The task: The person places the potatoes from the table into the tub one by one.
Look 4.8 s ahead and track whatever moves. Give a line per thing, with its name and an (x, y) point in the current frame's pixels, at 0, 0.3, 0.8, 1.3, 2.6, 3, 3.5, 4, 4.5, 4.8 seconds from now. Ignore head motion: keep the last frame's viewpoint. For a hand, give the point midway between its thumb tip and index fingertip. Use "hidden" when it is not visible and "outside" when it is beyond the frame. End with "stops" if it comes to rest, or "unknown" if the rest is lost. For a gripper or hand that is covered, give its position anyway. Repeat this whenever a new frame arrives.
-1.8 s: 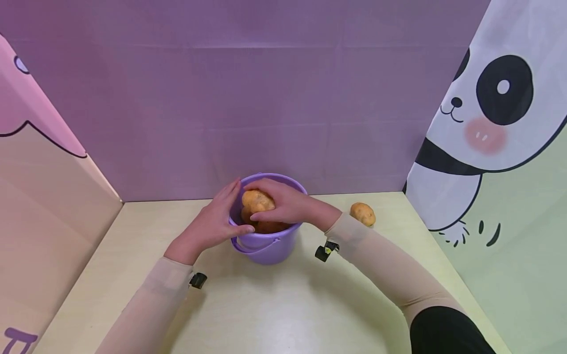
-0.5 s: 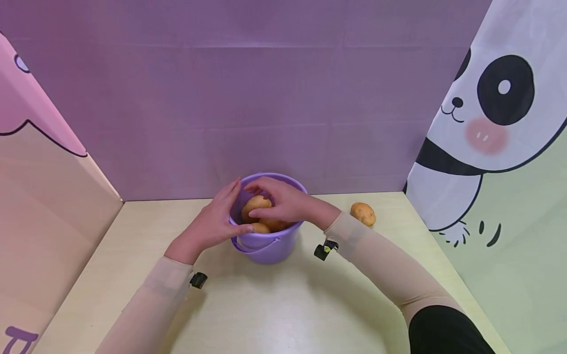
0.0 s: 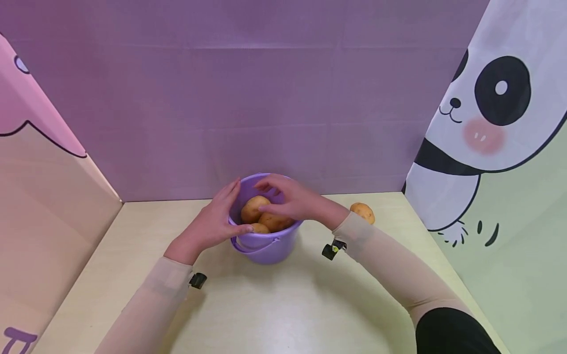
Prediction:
right hand: (251, 199) (267, 197) (291, 194) (318, 192) (349, 205) (347, 208) stops

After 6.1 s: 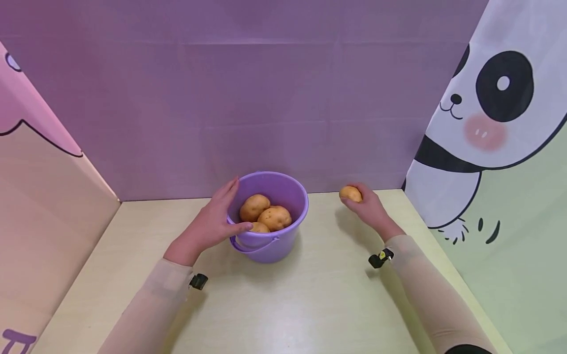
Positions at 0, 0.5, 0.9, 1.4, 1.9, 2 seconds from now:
yellow-brown potato: (351, 195) (342, 187) (335, 183) (329, 177) (319, 173) (316, 173)
right hand: (335, 193) (325, 186) (319, 182) (312, 176) (303, 173) (300, 173)

